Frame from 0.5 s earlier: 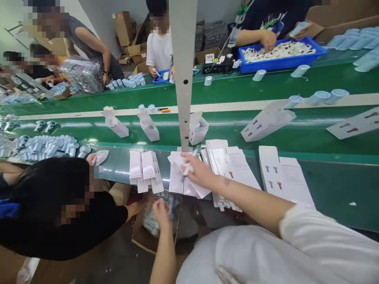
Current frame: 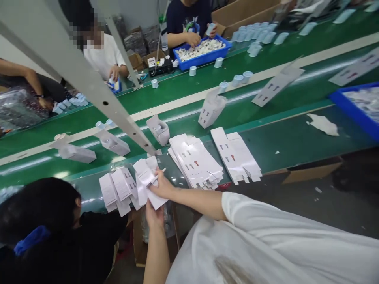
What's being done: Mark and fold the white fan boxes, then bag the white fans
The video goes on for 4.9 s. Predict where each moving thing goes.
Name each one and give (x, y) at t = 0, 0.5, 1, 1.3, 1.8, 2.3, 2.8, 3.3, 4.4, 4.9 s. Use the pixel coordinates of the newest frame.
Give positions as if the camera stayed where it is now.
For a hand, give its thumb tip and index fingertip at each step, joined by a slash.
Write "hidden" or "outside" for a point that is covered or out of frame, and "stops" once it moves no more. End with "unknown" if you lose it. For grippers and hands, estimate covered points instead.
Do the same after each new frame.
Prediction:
white marker pen: (152, 183) (195, 186) (265, 153) (264, 156) (271, 158) (274, 157) (278, 143) (269, 146) (307, 144) (284, 146)
flat white box blank: (235, 156) (235, 156) (239, 151) (241, 151) (249, 149) (255, 147) (259, 146) (253, 148) (263, 145) (160, 192)
left hand: (149, 197)/(150, 194) (192, 204)/(193, 209) (232, 164)/(226, 161) (237, 159)/(231, 159) (245, 154)/(237, 155) (242, 154)/(240, 157) (243, 156)/(239, 157) (241, 157)/(238, 158) (246, 157)/(243, 159) (138, 210)/(133, 209)
right hand: (148, 187)/(153, 174) (189, 186)/(189, 178) (259, 153)/(259, 149) (258, 155)/(260, 150) (265, 156)/(268, 151) (268, 158)/(265, 151) (266, 144)/(256, 145) (254, 147)/(257, 147) (285, 148)/(287, 149) (269, 140)/(263, 145)

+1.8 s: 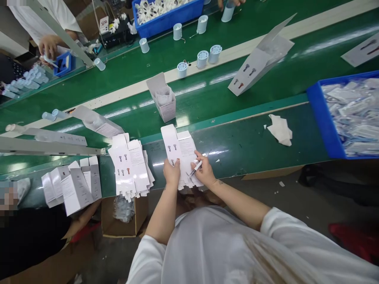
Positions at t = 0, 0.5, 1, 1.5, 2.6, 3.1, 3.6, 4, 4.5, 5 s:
white marker pen: (196, 168) (198, 168) (198, 156) (194, 157) (214, 164) (190, 165) (175, 166) (197, 152) (220, 171) (207, 168)
open white fan box with bagged contents: (99, 123) (99, 123) (99, 123) (99, 123) (99, 123) (99, 123) (99, 123) (99, 123) (134, 107) (133, 103)
flat white box blank: (179, 156) (181, 156) (180, 157) (179, 158) (169, 163) (42, 213) (104, 181) (109, 170) (135, 147) (135, 147)
left hand: (177, 161)/(172, 159) (171, 161)/(171, 164) (172, 163)/(171, 163) (172, 164)/(171, 163) (165, 169)/(165, 169) (37, 222)/(35, 220) (107, 180)/(110, 180) (127, 149)/(130, 147) (136, 102)/(126, 104) (148, 113)/(133, 113)
right hand: (193, 165)/(196, 160) (193, 168)/(191, 161) (185, 156)/(181, 155) (181, 156)/(185, 156) (196, 165)/(200, 164) (177, 157)/(180, 159) (165, 158)/(168, 156) (190, 146)/(189, 143) (212, 163)/(208, 159) (202, 164)/(198, 159)

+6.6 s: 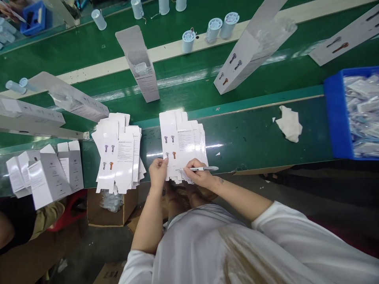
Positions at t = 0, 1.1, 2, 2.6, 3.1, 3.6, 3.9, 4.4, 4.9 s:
white marker pen: (201, 169) (220, 143) (210, 148) (204, 164) (205, 144) (210, 155) (199, 166) (226, 146) (206, 144)
flat white box blank: (178, 148) (120, 150) (118, 154) (118, 154) hidden hidden hidden hidden hidden
flat white box blank: hidden (183, 146) (183, 146) (181, 146) (105, 152) (111, 152) (111, 152) (111, 152) hidden
flat white box blank: hidden hidden hidden hidden (184, 146) (184, 146) (185, 146) (144, 150) (114, 153)
left hand: (167, 159)/(166, 164) (112, 169)/(113, 170) (170, 155)/(170, 156) (169, 155)/(169, 158) (95, 167)/(95, 170) (171, 154)/(170, 155) (172, 155)/(171, 158) (135, 164)/(133, 165) (130, 159)/(130, 161)
right hand: (186, 167)/(190, 168) (203, 140)/(205, 144) (191, 147)/(195, 149) (188, 162)/(191, 163) (189, 143)/(194, 144) (191, 155)/(195, 157) (184, 167)/(187, 167) (205, 143)/(207, 146) (191, 142)/(196, 144)

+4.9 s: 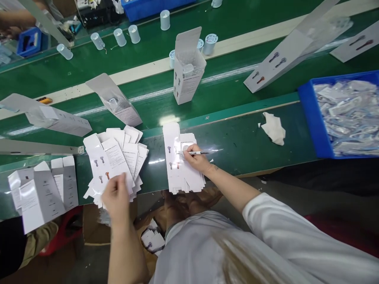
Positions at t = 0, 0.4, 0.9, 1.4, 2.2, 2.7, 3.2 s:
white marker pen: (198, 153) (198, 173) (202, 170) (201, 154) (196, 174) (198, 165) (200, 155)
flat white box blank: (181, 158) (181, 158) (181, 159) (99, 168) (104, 168) (104, 168) hidden
flat white box blank: hidden hidden hidden (182, 159) (181, 158) (152, 161) (105, 167)
left hand: (125, 173)/(125, 174) (168, 163)/(168, 164) (167, 164)/(167, 167) (87, 182)/(81, 183) (170, 165)/(170, 168) (146, 170)/(147, 171) unknown
right hand: (184, 152)/(189, 153) (184, 173)/(188, 174) (187, 169)/(190, 171) (186, 152)/(191, 155) (183, 177)/(186, 177) unknown

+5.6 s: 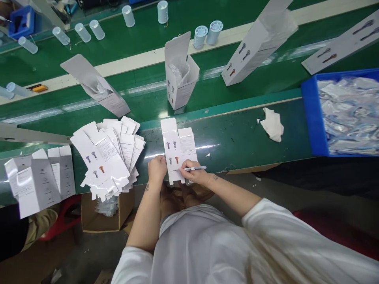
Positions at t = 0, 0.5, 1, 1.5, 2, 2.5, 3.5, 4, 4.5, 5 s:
white marker pen: (192, 168) (252, 139) (254, 133) stops
flat white box blank: (179, 151) (181, 151) (184, 150) (168, 147) (64, 202) (12, 210) outside outside outside outside
left hand: (163, 158)/(166, 160) (171, 155)/(165, 152) (175, 150)/(171, 150) (164, 196)/(167, 184) (21, 196)/(29, 193) (6, 222)/(2, 217) outside outside outside outside
right hand: (179, 169)/(184, 170) (257, 138)/(250, 128) (212, 136)/(211, 132) (179, 127)/(183, 131) (76, 193)/(93, 182) (33, 212)/(47, 207) (4, 258)/outside outside outside outside

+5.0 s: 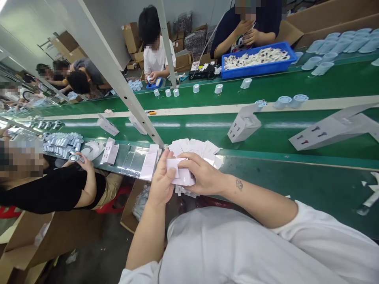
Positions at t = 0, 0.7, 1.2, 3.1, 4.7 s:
flat white box blank: (189, 160) (189, 160) (189, 160) (189, 160) (192, 174)
flat white box blank: (181, 172) (156, 174) (150, 172) (129, 156) (129, 156)
left hand: (171, 165)/(166, 150) (150, 172)/(144, 154) (148, 177)/(139, 154) (115, 153)/(116, 149) (188, 165)/(181, 154)
right hand: (181, 180)/(177, 166) (157, 191)/(152, 158) (153, 185)/(144, 157) (134, 152)/(139, 149) (187, 170)/(187, 168)

